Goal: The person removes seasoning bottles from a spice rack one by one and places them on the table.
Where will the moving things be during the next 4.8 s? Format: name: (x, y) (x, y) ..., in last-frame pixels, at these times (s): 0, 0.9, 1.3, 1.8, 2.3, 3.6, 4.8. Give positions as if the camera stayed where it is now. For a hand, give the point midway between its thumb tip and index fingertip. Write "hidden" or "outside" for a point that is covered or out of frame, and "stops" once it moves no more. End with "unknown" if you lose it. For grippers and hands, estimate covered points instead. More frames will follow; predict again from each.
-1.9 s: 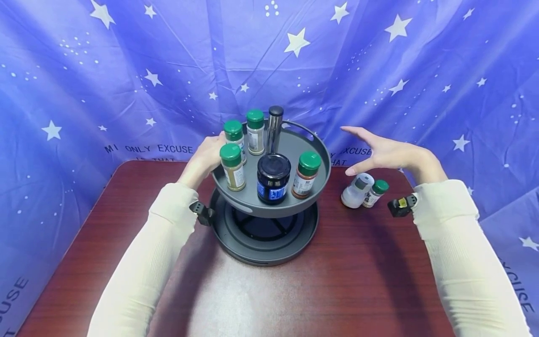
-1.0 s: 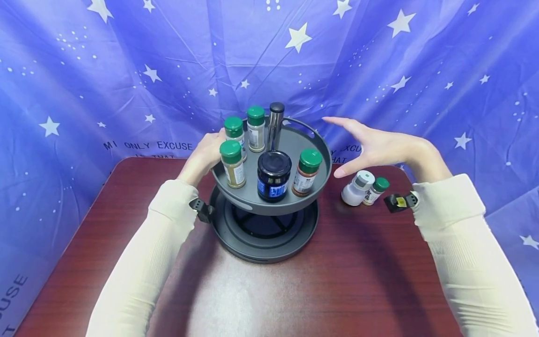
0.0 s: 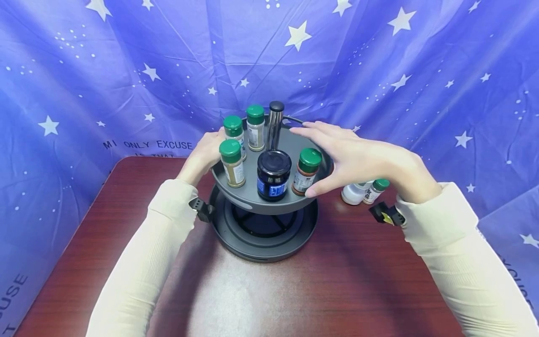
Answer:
green-capped bottle of red spice: (306, 171) (306, 171) (303, 175) (303, 174) (307, 171) (337, 149) (360, 143)
right hand: (306, 160) (294, 170) (299, 172) (303, 173) (308, 167) (338, 145) (363, 141)

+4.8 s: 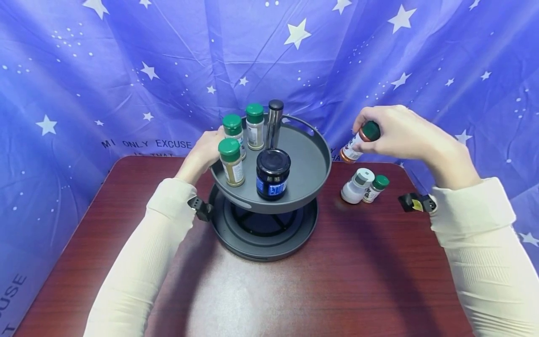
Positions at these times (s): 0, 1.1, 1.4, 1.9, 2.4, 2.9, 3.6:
green-capped bottle of red spice: (360, 142) (367, 166) (366, 171) (367, 180) (367, 184) (368, 188) (366, 193)
right hand: (363, 140) (374, 163) (375, 168) (376, 176) (375, 180) (377, 185) (374, 191)

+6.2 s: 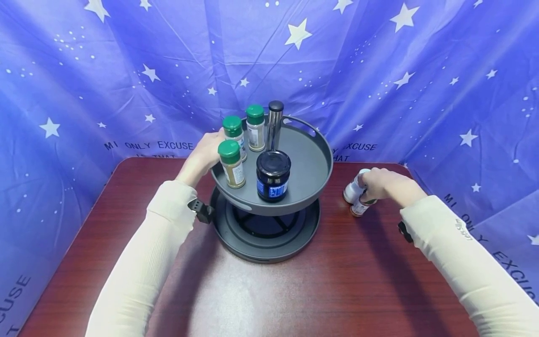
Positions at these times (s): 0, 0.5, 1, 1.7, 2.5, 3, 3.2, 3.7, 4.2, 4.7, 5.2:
right hand: (369, 196) (369, 175) (371, 153) (358, 140) (332, 142) (313, 149) (306, 153) (289, 163) (270, 179) (259, 179) (261, 177)

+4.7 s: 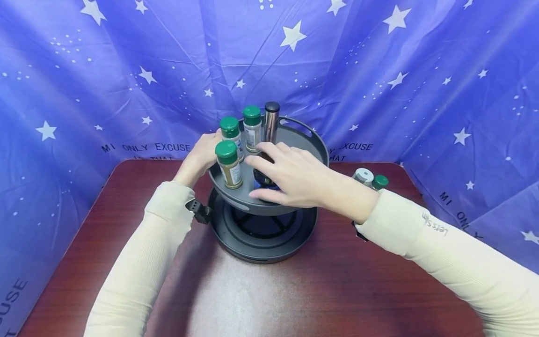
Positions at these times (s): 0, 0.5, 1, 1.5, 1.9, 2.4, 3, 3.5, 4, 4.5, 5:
black jar with blue label: (266, 179) (265, 179) (268, 179) (278, 175) (286, 167) (298, 156) (314, 145) (324, 138) (337, 132) (346, 129) (357, 135)
right hand: (255, 178) (258, 177) (261, 176) (272, 170) (283, 161) (296, 147) (313, 135) (321, 126) (335, 118) (346, 116) (357, 123)

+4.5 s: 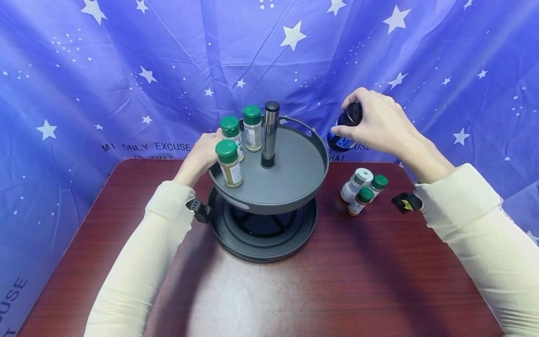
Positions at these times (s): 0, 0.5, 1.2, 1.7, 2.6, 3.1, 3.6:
black jar with blue label: (345, 128) (356, 135) (376, 144) (388, 148) (395, 163) (397, 174) (395, 184)
right hand: (346, 116) (356, 123) (376, 139) (389, 143) (396, 159) (403, 170) (403, 181)

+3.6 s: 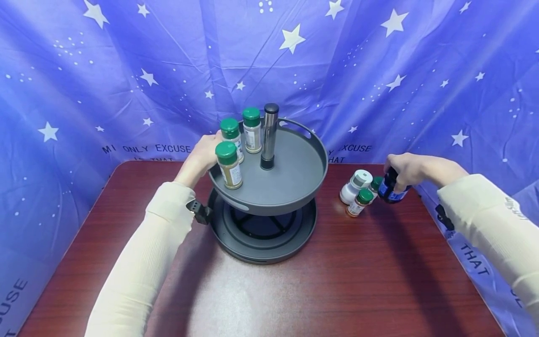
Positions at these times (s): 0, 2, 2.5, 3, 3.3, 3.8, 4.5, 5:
black jar with blue label: (393, 185) (376, 202) (373, 204) stops
right hand: (402, 182) (386, 200) stops

